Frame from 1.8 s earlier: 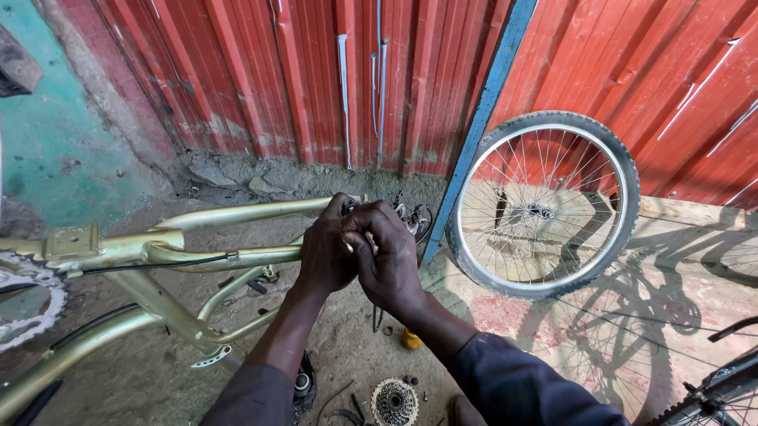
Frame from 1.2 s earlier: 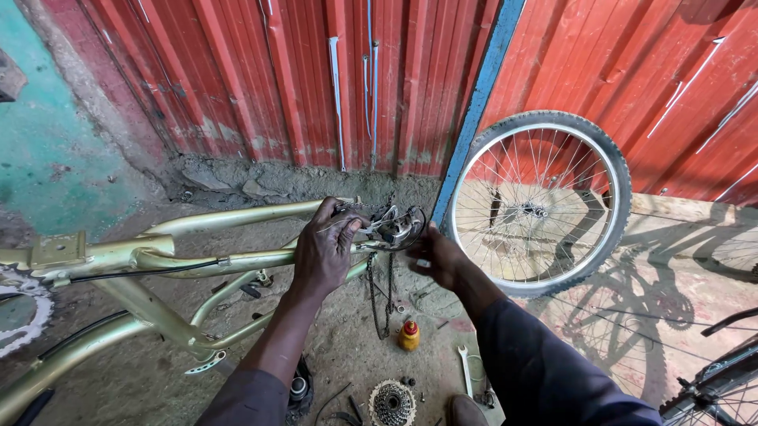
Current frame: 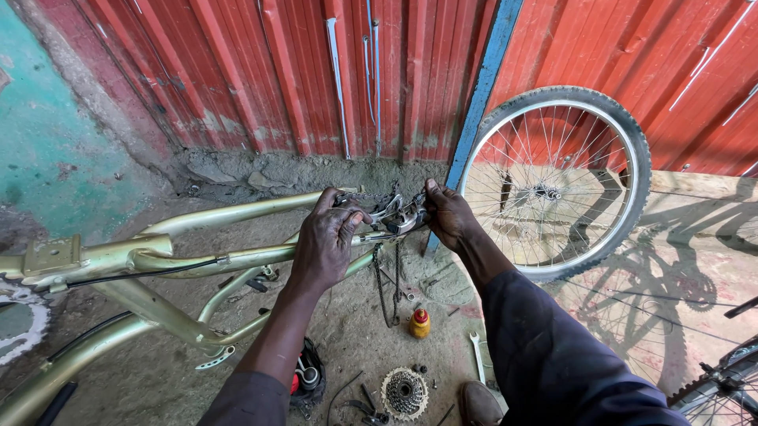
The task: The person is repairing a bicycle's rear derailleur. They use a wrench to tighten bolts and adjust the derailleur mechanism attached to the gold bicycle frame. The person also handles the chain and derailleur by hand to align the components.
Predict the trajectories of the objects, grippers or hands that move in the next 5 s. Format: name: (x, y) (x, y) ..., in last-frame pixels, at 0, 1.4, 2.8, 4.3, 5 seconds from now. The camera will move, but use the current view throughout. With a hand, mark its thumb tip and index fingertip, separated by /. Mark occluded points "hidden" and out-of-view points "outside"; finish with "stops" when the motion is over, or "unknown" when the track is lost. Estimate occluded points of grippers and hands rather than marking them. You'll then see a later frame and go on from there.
silver and black rear derailleur: (400, 213) (392, 217) (384, 218) (399, 179) (405, 198)
shift cable with black housing: (407, 232) (396, 241) (405, 235) (401, 233) (341, 158)
left hand: (355, 213)/(366, 226) (352, 214)/(357, 228) (349, 211)/(353, 231) (377, 158)/(388, 185) (345, 157)/(370, 172)
right hand: (428, 179)/(426, 194) (390, 243)/(407, 239) (415, 216)/(420, 207) (419, 162)/(412, 139) (421, 197)/(421, 195)

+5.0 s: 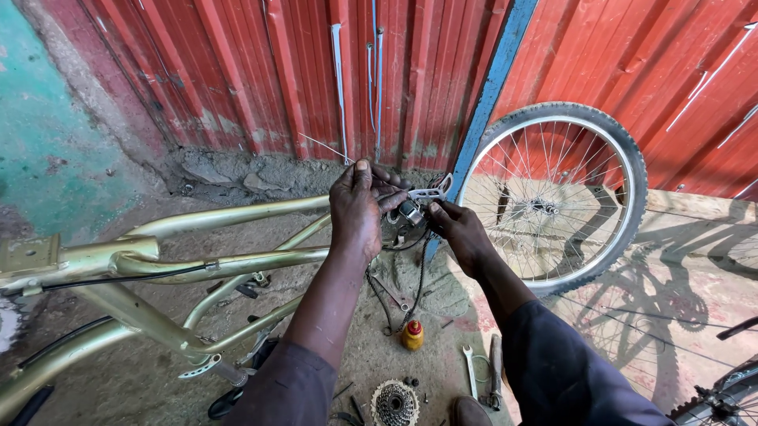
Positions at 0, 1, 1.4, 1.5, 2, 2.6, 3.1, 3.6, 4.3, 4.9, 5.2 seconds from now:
silver and black rear derailleur: (415, 205) (430, 199) (449, 208) (453, 205) (447, 208) (421, 203) (417, 201) (419, 203) stops
shift cable with black housing: (353, 162) (393, 147) (457, 125) (430, 242) (423, 248) hidden hidden hidden (445, 163) (457, 132) (457, 132)
dark bicycle chain: (404, 298) (428, 282) (439, 278) (441, 278) (441, 284) (438, 268) (416, 265) (415, 267) (420, 264) (418, 268) (416, 270)
left hand: (358, 161)/(382, 178) (395, 145)/(415, 160) (463, 134)/(472, 154) (477, 131)/(481, 144) (442, 199)/(445, 170) (439, 202)/(417, 183) (429, 204)/(412, 176) (425, 205)/(406, 184) (428, 205)/(415, 188) stops
right hand: (430, 205)/(428, 203) (441, 194)/(433, 181) (441, 185)/(441, 184) (450, 179)/(450, 182) (448, 174)/(449, 178) (419, 182)/(420, 181) (415, 174)/(416, 176) (422, 174)/(422, 173) (426, 176)/(426, 178) (431, 172)/(432, 174) (432, 173)/(433, 176)

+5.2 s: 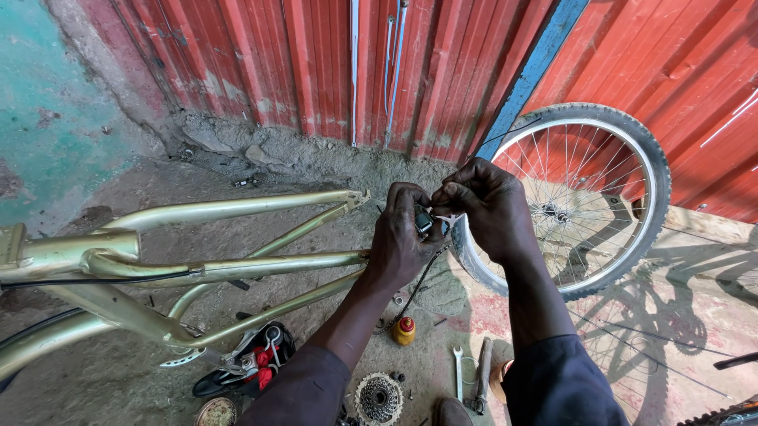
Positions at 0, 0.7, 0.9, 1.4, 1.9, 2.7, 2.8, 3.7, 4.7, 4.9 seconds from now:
silver and black rear derailleur: (431, 221) (430, 222) (429, 222) (431, 224) (429, 220) (444, 215) (439, 220) (435, 215) (447, 217) (450, 216)
shift cable with black housing: (483, 144) (492, 148) (487, 148) (492, 164) (460, 169) (410, 179) (406, 178) (393, 155) (414, 138) (417, 134)
dark bicycle chain: (417, 288) (414, 288) (413, 289) (415, 290) (422, 288) (437, 288) (434, 288) (434, 290) (433, 299) (435, 299)
left hand: (435, 221)/(428, 201) (436, 224)/(429, 204) (437, 223)/(427, 202) (437, 225)/(431, 209) (439, 210)/(441, 214) (426, 200)/(435, 218) (419, 197)/(430, 215) (423, 188)/(430, 213) (440, 179)/(444, 207) (438, 179)/(443, 205)
right hand: (448, 186)/(449, 190) (452, 185)/(455, 187) (449, 183)/(452, 187) (455, 190)/(458, 191) (427, 204)/(431, 201) (440, 217)/(467, 191) (431, 230)/(483, 195) (418, 227)/(485, 196) (455, 202)/(420, 214) (444, 209)/(425, 216)

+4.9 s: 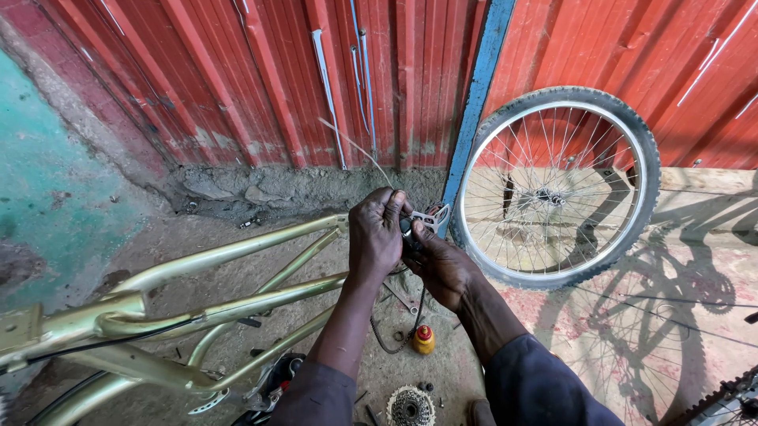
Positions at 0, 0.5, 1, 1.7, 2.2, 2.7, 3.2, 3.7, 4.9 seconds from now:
silver and black rear derailleur: (419, 225) (418, 220) (417, 221) (413, 214) (406, 217) (404, 213) (406, 214) (405, 215) (411, 256)
shift cable with black housing: (370, 157) (359, 158) (356, 162) (356, 173) (352, 194) (349, 192) (407, 265) (399, 265) hidden
dark bicycle chain: (420, 305) (424, 301) (421, 301) (420, 300) (420, 302) (421, 300) (425, 300) (421, 296) (427, 320)
left hand: (398, 194)/(409, 216) (391, 190)/(407, 211) (390, 193)/(408, 214) (392, 195)/(406, 215) (375, 219)/(394, 247) (370, 215)/(376, 222) (384, 233)/(390, 251) (386, 227)/(385, 247) (410, 263)/(387, 261)
right hand: (412, 219)/(400, 229) (405, 226)/(402, 235) (402, 225)/(402, 238) (402, 230)/(405, 246) (400, 231)/(407, 234) (407, 226)/(413, 229) (408, 225)/(417, 230) (408, 225)/(404, 232) (452, 342)/(454, 347)

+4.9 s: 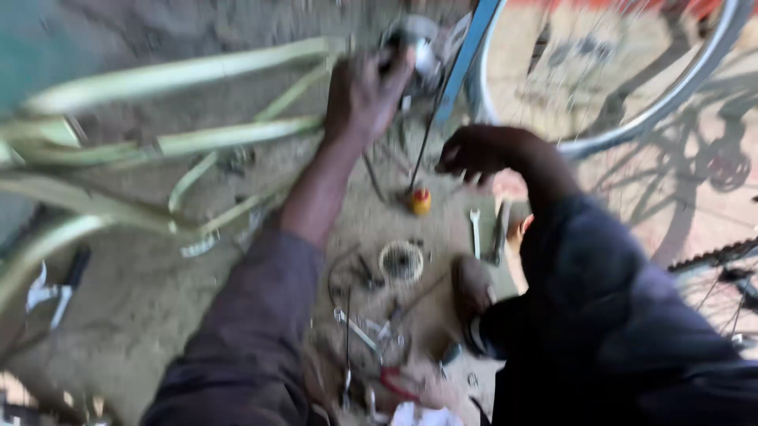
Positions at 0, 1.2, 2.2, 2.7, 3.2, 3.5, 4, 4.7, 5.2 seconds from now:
silver and black rear derailleur: (417, 50) hidden outside outside outside outside outside outside outside
silver ring wrench: (359, 334) (369, 307) outside outside outside outside outside outside outside
dark bicycle chain: (423, 144) (424, 104) stops
left hand: (414, 59)/(383, 58) (395, 73)/(395, 59) outside/(380, 12) outside/(397, 24) outside/(394, 33) outside/(391, 23) outside/(390, 21) outside/(402, 27) outside/(400, 28)
right hand: (448, 169)/(449, 175) (366, 284)/(371, 280) outside outside outside outside outside outside/(461, 35) outside

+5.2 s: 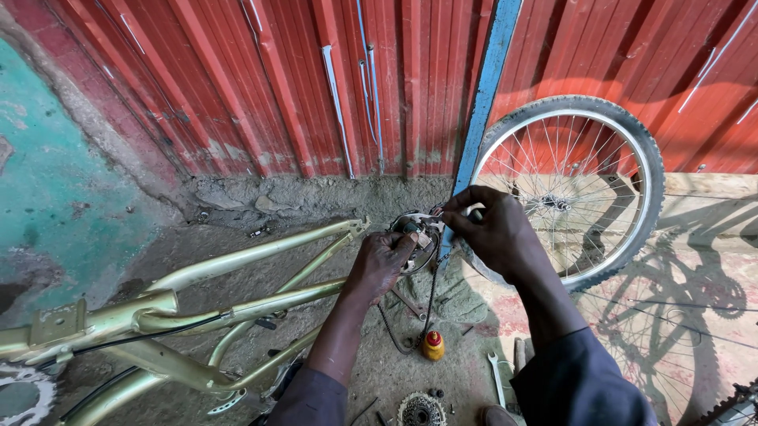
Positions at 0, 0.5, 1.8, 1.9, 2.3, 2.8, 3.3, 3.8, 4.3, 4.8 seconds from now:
silver ring wrench: (462, 214) (454, 179) (443, 239) (441, 238) (437, 237) (452, 236) (419, 206) (442, 199) (442, 171) (463, 228)
right hand: (446, 221)/(447, 212) (452, 171)/(445, 163) (440, 250)/(436, 241) (440, 250)/(436, 239) (433, 249)/(433, 241) (463, 250)/(456, 233) (406, 213)/(406, 206) (435, 188)/(434, 212) (454, 193)/(456, 183) (460, 236)/(456, 242)

